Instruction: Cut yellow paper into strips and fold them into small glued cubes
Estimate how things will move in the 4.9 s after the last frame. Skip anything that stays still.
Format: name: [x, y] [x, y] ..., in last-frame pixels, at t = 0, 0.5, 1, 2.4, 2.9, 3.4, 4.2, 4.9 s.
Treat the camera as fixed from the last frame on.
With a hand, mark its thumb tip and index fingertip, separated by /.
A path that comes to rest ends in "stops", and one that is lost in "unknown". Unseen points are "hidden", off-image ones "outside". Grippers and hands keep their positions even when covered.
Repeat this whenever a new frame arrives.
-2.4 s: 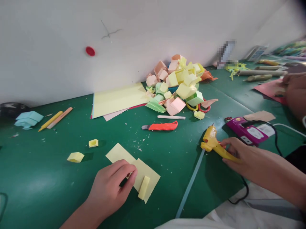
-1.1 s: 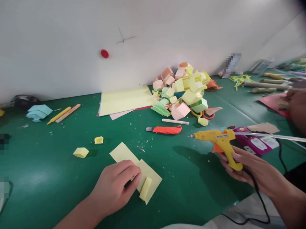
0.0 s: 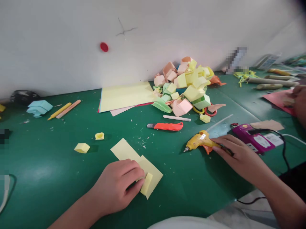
yellow hot glue gun: [205, 141] [203, 133] stops
folded yellow paper strip: [147, 183] [146, 181] hidden [142, 166] [143, 162] [143, 163] [141, 160] [146, 165]
small yellow paper cube: [82, 148] [82, 148] [82, 148] [82, 148] [94, 146] [115, 158] [115, 155] [115, 155]
small open yellow paper cube: [99, 136] [99, 136] [99, 136] [99, 136] [99, 136] [99, 136] [101, 143] [144, 164]
left hand: [142, 178]/[143, 180] [144, 190]/[150, 181] [138, 172]/[145, 170] [100, 150]/[107, 150] [94, 148]/[91, 144] [110, 162]/[117, 152] [101, 148]/[102, 140] [143, 166]/[143, 176]
right hand: [214, 147]/[209, 141] [211, 139]/[211, 135] [157, 172]/[147, 158] [147, 167]/[148, 170] [148, 163]/[148, 165] [148, 163]/[147, 165] [151, 158]/[142, 158] [152, 166]/[156, 173]

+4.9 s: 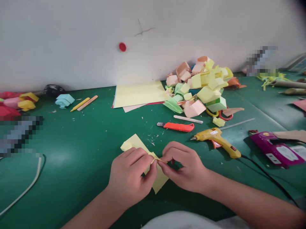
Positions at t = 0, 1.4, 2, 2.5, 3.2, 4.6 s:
folded yellow paper strip: [155, 160] [154, 168] [157, 168] [154, 170] [156, 172] [152, 162]
left hand: [152, 160]/[151, 169] [151, 168]/[149, 174] [154, 169]/[156, 172] [154, 169]/[157, 173] [153, 171]/[154, 179] [146, 162]/[153, 158]
right hand: [161, 162]/[164, 168] [163, 167]/[159, 169] [164, 168]/[166, 177] [164, 170]/[161, 175] [162, 170]/[160, 175] [163, 163]/[163, 167]

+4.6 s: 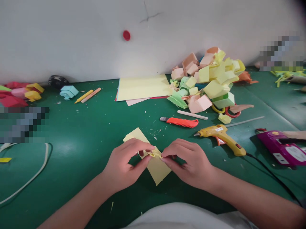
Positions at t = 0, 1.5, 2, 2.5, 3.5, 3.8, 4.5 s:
yellow hot glue gun: [220, 135] [220, 135] [220, 135] [220, 135] [217, 133] [218, 132] [201, 149]
folded yellow paper strip: [154, 155] [156, 158] [159, 150] [162, 148] [164, 151] [161, 151] [160, 150]
left hand: [148, 155]/[155, 151] [150, 158]/[154, 160] unknown
right hand: [164, 156]/[164, 160] [165, 157]/[165, 162] [168, 151]/[169, 154] [170, 150]/[170, 153] [216, 141]/[228, 133] [214, 137]/[218, 135] [192, 159]/[188, 150]

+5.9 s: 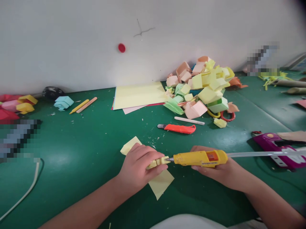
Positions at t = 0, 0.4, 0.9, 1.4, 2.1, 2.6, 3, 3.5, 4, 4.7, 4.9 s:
yellow hot glue gun: [202, 158] [202, 158] [202, 158] [203, 160] [222, 165] [236, 163] [247, 163] [205, 165] stops
folded yellow paper strip: [160, 162] [160, 162] [160, 162] [159, 162] [158, 159] stops
left hand: [169, 166]/[164, 157] [169, 165]/[164, 158] [168, 165]/[165, 158] [168, 165]/[165, 157] [165, 160]/[163, 154] [161, 157]/[162, 150] [161, 157]/[162, 150] [163, 159]/[162, 151] stops
right hand: [191, 165]/[191, 163] [192, 165]/[191, 163] [192, 166]/[191, 161] [192, 165]/[195, 167] [203, 164]/[205, 161] unknown

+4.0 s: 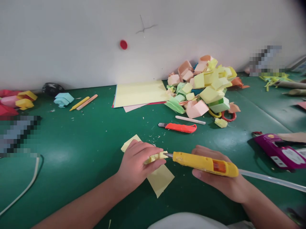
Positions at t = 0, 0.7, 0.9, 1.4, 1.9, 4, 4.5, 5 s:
yellow hot glue gun: [206, 164] [205, 164] [205, 164] [204, 164] [204, 164] hidden [240, 156] [240, 156]
folded yellow paper strip: [158, 156] [158, 156] [158, 156] [158, 157] [157, 156] [137, 140] [137, 151] [144, 157]
small open yellow paper cube: hidden hidden hidden hidden hidden [152, 163] [152, 163] [164, 156]
left hand: [166, 159]/[163, 151] [166, 159]/[163, 152] [166, 159]/[163, 151] [166, 159]/[163, 151] [165, 158]/[163, 151] [137, 143]/[138, 137] [138, 152]/[137, 149] [145, 159]/[143, 155]

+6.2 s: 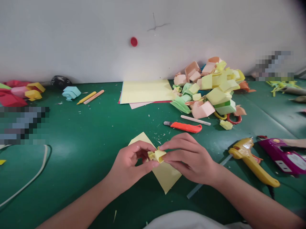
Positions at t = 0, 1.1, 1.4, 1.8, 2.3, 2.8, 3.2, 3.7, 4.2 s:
folded yellow paper strip: [152, 155] [156, 151] [159, 150] [160, 152] [162, 155] [161, 155] [161, 150] [158, 154] hidden
small open yellow paper cube: [160, 156] [163, 149] [166, 147] [168, 150] [169, 154] [169, 154] [167, 148] [162, 155] [161, 162]
left hand: [157, 161]/[155, 152] [154, 159]/[159, 148] [157, 165]/[163, 146] [157, 167]/[164, 147] [155, 168]/[168, 150] [154, 165]/[169, 150] [153, 166]/[165, 147] [156, 161]/[160, 157] [157, 166]/[161, 168]
right hand: [168, 158]/[163, 161] [167, 162]/[164, 154] [170, 151]/[166, 153] [174, 151]/[169, 157] [177, 153]/[172, 154] [177, 153]/[171, 155] [176, 148]/[172, 155] [172, 158]/[166, 159] [165, 168]/[163, 154]

